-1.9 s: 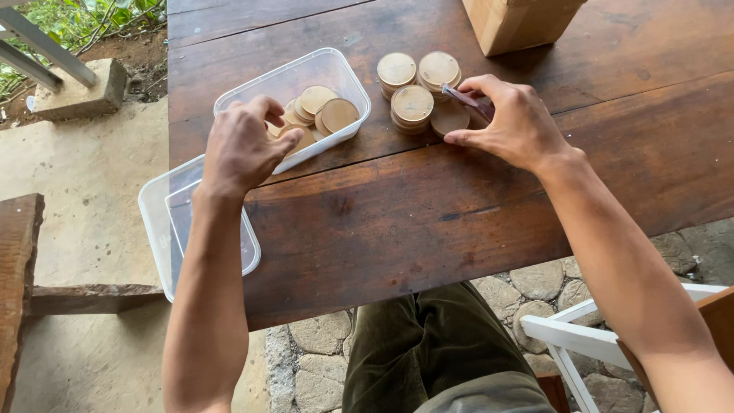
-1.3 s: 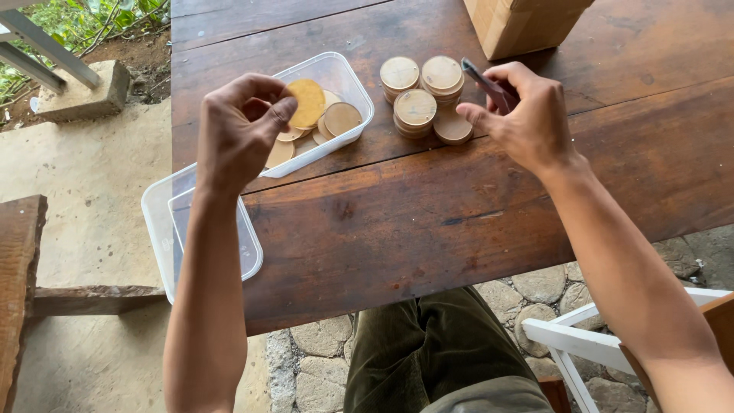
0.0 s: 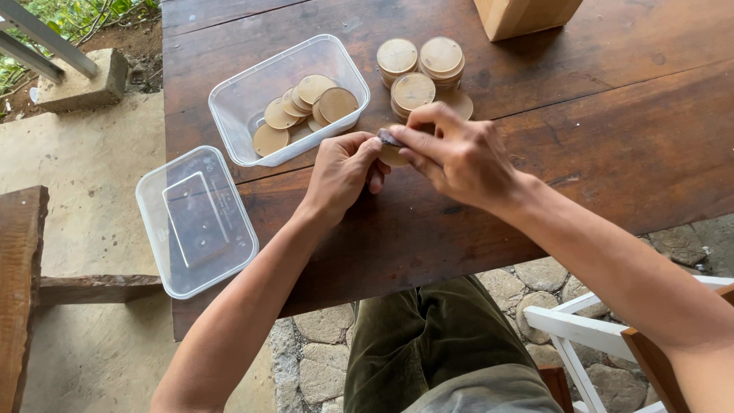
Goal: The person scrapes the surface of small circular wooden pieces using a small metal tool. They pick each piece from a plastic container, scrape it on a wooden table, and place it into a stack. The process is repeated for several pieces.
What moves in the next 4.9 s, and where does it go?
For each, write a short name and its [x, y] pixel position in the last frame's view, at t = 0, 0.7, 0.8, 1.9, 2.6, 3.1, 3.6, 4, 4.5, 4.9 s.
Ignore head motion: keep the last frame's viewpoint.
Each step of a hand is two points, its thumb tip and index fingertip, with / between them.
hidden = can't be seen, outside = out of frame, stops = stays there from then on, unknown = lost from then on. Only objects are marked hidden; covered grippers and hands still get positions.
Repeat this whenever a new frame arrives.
round wooden disc: [393, 149] [386, 139] [385, 136] [393, 145] [397, 150] [395, 146] [402, 159] [406, 158] [409, 151] [401, 149]
folded maroon sandpaper scraper: [393, 139] [395, 141] [404, 136] [402, 128] [407, 135] [412, 140] [414, 145] [416, 142] [418, 132] [418, 141]
left hand: [379, 140]/[392, 153] [371, 142]/[384, 149] [369, 140]/[383, 146] [388, 145]/[402, 152] [395, 152]/[406, 163] [394, 152]/[407, 166] [398, 160]/[411, 177] [397, 156]/[410, 169] [403, 155]/[412, 169] [396, 151]/[404, 168]
right hand: [402, 146]/[397, 134] [406, 149]/[397, 135] [409, 142]/[397, 124] [399, 137]/[400, 115] [396, 144]/[405, 126] [392, 146]/[399, 135] [389, 151]/[399, 140] [396, 148]/[400, 140] [401, 118]/[412, 147] [398, 141]/[403, 129]

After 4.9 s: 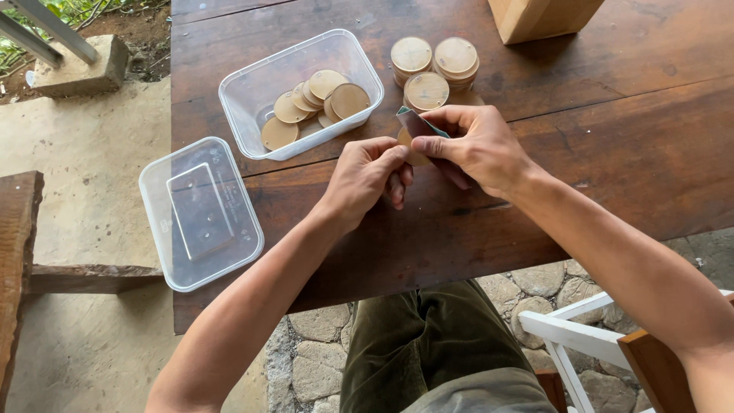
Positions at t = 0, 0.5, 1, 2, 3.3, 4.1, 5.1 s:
round wooden disc: [412, 147] [403, 135] [402, 135] [418, 145] [413, 143] [408, 139] [392, 138]
folded maroon sandpaper scraper: [429, 140] [423, 143] [422, 140] [438, 136] [433, 109] [446, 90] [435, 169]
left hand: [407, 149]/[415, 166] [409, 150]/[412, 168] [406, 147]/[417, 161] [411, 154]/[418, 171] [407, 153]/[414, 169] [398, 148]/[394, 168] [383, 148]/[394, 157]
right hand: [409, 140]/[413, 127] [418, 118]/[419, 124] [402, 137]/[411, 124] [424, 106]/[432, 166] [424, 120]/[429, 153] [435, 115]/[446, 100] [423, 159]/[409, 160]

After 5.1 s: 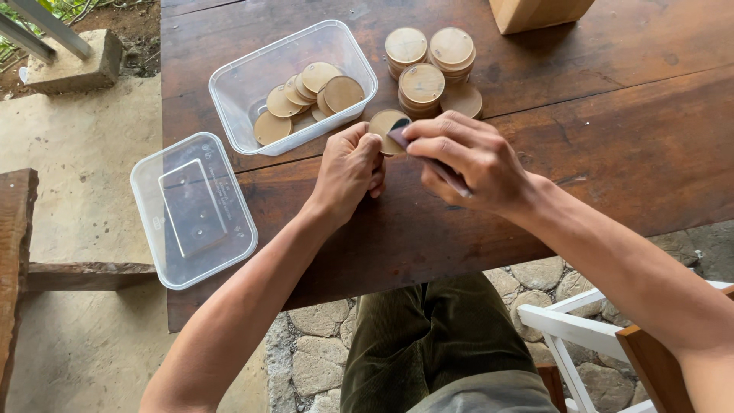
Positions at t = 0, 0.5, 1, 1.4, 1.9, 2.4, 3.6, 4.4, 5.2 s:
folded maroon sandpaper scraper: [432, 163] [431, 175] [443, 162] [438, 181] [445, 186] [452, 185] [437, 199] [435, 180] [442, 179]
right hand: [421, 153]/[406, 154] [417, 164]/[406, 170] [420, 143]/[416, 151] [414, 163]/[416, 174] [419, 160]/[423, 171] [419, 152]/[425, 159] [412, 175]/[412, 189] [416, 158]/[419, 168] [417, 157]/[419, 165]

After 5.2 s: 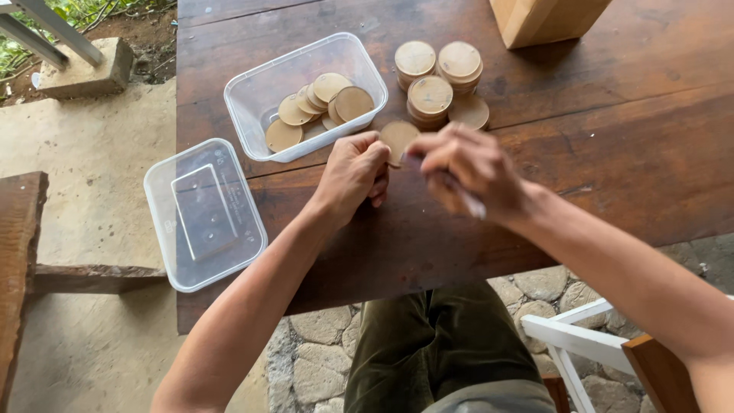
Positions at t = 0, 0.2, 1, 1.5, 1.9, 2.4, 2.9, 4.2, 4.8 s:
round wooden disc: [399, 142] [413, 149] [411, 190] [414, 148] [415, 168] [414, 161] [414, 155] [413, 159] [405, 143]
folded maroon sandpaper scraper: [452, 185] [446, 195] [463, 210] [460, 160] [445, 181] [455, 192] [451, 185] [465, 174] [450, 191]
left hand: [388, 151]/[394, 165] [399, 160]/[400, 176] [400, 185]/[398, 200] [403, 153]/[394, 170] [410, 164]/[403, 181] [406, 162]/[390, 179] [406, 160]/[394, 178] [404, 158]/[393, 175] [393, 147]/[389, 163]
right hand: [427, 163]/[429, 171] [424, 172]/[426, 183] [438, 183]/[438, 193] [444, 138]/[442, 145] [425, 158]/[424, 169] [435, 170]/[435, 180] [429, 165]/[426, 176] [444, 155]/[442, 163] [430, 167]/[429, 179]

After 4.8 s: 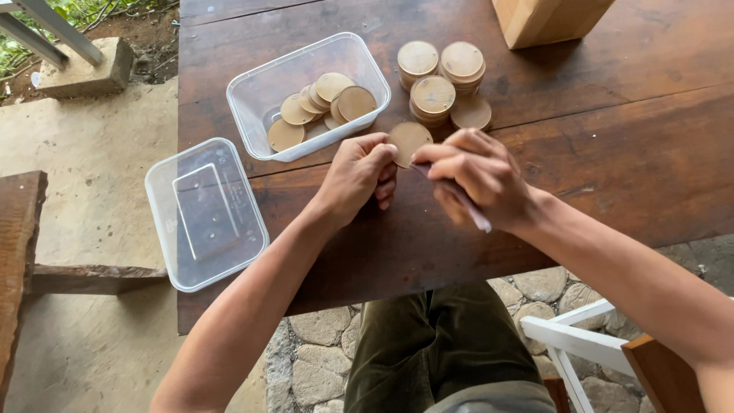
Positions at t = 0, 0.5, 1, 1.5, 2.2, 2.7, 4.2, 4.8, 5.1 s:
round wooden disc: [409, 145] [411, 142] [411, 140] [417, 156] [420, 156] [420, 158] [413, 151] stops
folded maroon sandpaper scraper: [454, 193] [451, 195] [455, 200] [460, 164] [484, 90] [468, 98] [451, 136] [461, 110] [451, 123]
left hand: [397, 148]/[393, 164] [399, 150]/[397, 166] [397, 147]/[398, 161] [406, 159]/[405, 177] [405, 160]/[404, 175] [405, 160]/[405, 177] [402, 158]/[406, 170] [403, 155]/[406, 168] [410, 160]/[406, 179]
right hand: [434, 168]/[433, 180] [431, 171]/[430, 182] [431, 172]/[430, 183] [433, 153]/[431, 157] [452, 111]/[453, 110] [444, 119]/[446, 119] [422, 149]/[431, 146] [420, 134]/[441, 134] [415, 138]/[435, 151]

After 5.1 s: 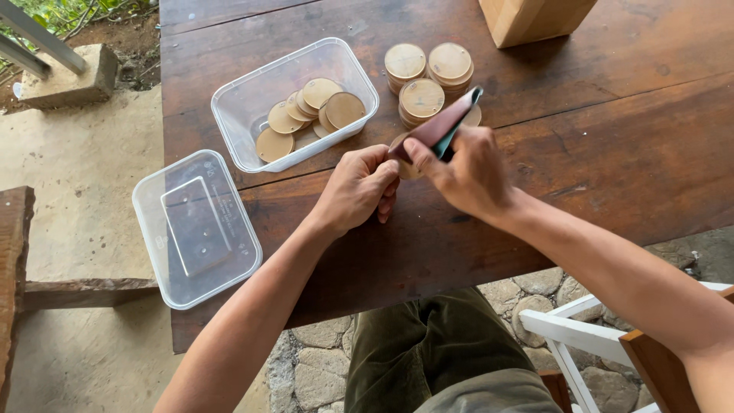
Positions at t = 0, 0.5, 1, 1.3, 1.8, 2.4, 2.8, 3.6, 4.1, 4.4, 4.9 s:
round wooden disc: [407, 157] [407, 159] [410, 156] [406, 154] [400, 150] [403, 154] [400, 149] [401, 151] [410, 159] [471, 100] [460, 112]
folded maroon sandpaper scraper: [439, 127] [442, 129] [446, 114] [453, 118] [450, 112] [436, 139] [452, 111] [442, 147] [432, 146] [491, 83] [456, 95]
left hand: [400, 167]/[396, 185] [397, 165]/[397, 185] [398, 164]/[398, 183] [395, 159]/[394, 177] [391, 157]/[391, 174] [394, 165]/[392, 183] [388, 153]/[388, 172] [387, 156]/[386, 175] [397, 163]/[397, 179] [400, 163]/[407, 176] [397, 157]/[408, 146]
right hand: [404, 144]/[424, 156] [406, 148]/[424, 158] [412, 128]/[422, 135] [414, 132]/[428, 140] [418, 123]/[431, 136] [401, 159]/[412, 160] [417, 130]/[427, 134] [411, 189]/[414, 135] [404, 187]/[406, 128] [451, 129]/[484, 80] [424, 127]/[443, 70]

